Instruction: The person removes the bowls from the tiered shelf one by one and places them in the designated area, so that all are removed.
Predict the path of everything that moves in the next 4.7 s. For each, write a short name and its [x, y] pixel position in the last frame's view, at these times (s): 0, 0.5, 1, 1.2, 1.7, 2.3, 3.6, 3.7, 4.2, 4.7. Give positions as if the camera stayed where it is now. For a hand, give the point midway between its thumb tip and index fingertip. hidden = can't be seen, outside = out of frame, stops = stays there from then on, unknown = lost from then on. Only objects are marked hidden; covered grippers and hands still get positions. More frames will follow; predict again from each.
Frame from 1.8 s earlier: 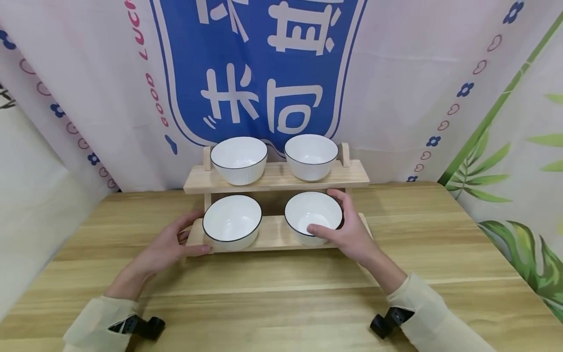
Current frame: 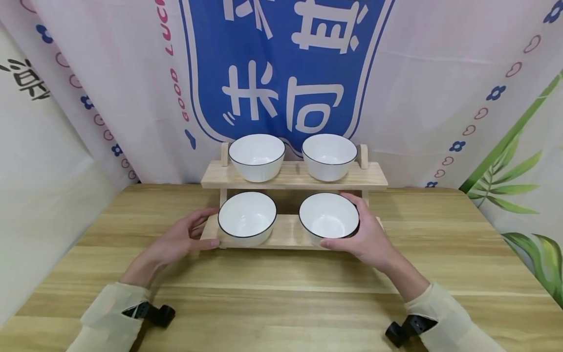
white bowl with black rim: [329, 219] [329, 217] [310, 233] [300, 241] [275, 256] [242, 273] [212, 286] [211, 286] [214, 288] [216, 288]
right hand: [324, 216] [323, 214] [305, 231] [295, 240] [270, 255] [239, 272] [208, 282] [209, 283] [210, 285] [214, 285]

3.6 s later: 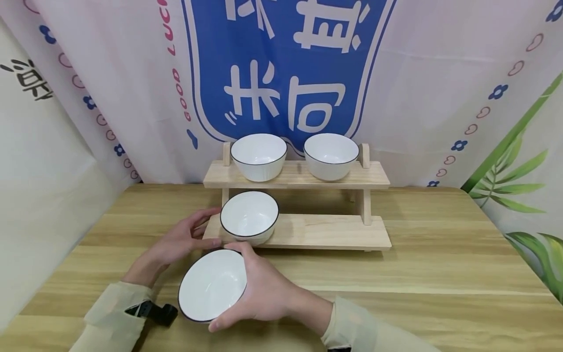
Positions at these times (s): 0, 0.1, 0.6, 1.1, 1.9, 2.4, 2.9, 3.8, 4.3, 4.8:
right hand: [210, 282] [211, 282] [213, 284] [216, 285] [229, 273] [249, 253] [273, 216] [254, 212] [248, 212] [246, 211]

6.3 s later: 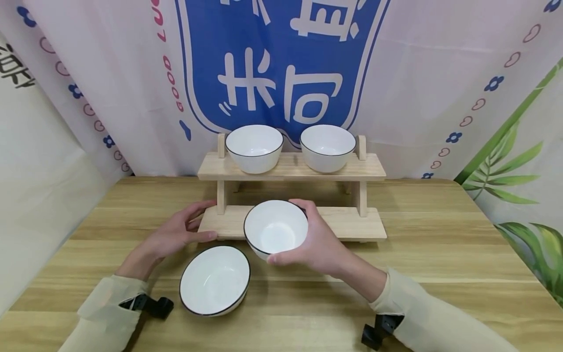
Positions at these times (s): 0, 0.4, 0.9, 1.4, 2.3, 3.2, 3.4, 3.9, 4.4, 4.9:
white bowl with black rim: [276, 230] [283, 242] [288, 262] [285, 272] stops
right hand: [272, 227] [279, 241] [283, 260] [281, 268] [280, 271] [292, 246] [301, 229] [336, 176] [341, 150] [336, 145]

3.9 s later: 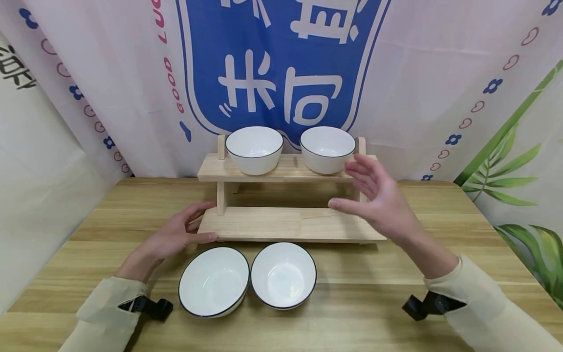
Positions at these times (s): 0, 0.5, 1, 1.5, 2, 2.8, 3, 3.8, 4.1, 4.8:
white bowl with black rim: [327, 149] [327, 149] [327, 149] [327, 150] [327, 150] [330, 153] [333, 156] [356, 187] [361, 204] [363, 249]
right hand: [336, 178] [340, 152] [336, 146] [331, 145] [322, 144] [324, 146] [326, 149] [350, 181] [354, 200] [355, 247]

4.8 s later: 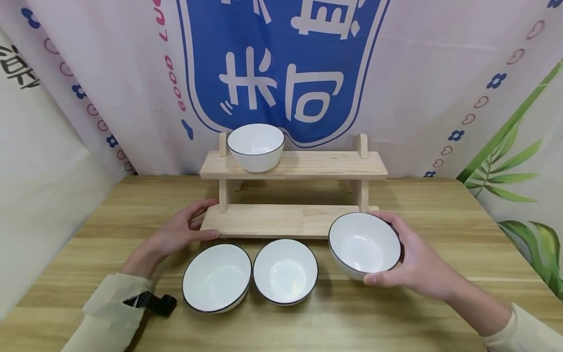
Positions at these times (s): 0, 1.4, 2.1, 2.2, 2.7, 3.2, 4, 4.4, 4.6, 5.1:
white bowl with black rim: [364, 246] [356, 272] stops
right hand: [356, 244] [350, 272] [348, 261] [348, 256] [345, 218] [321, 182] [294, 155] [287, 147] [280, 143] [264, 139]

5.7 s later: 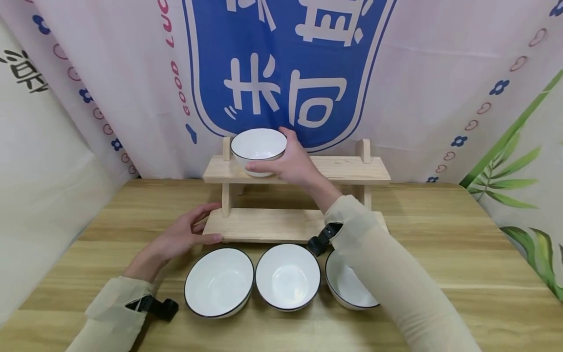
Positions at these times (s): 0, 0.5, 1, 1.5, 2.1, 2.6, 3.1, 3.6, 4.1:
white bowl with black rim: [259, 152] [261, 152] [278, 153] [302, 160] [333, 180] [368, 205] [405, 229] [428, 258] [424, 272]
right hand: [258, 144] [259, 145] [276, 147] [299, 156] [330, 178] [364, 202] [401, 230] [424, 256] [421, 269]

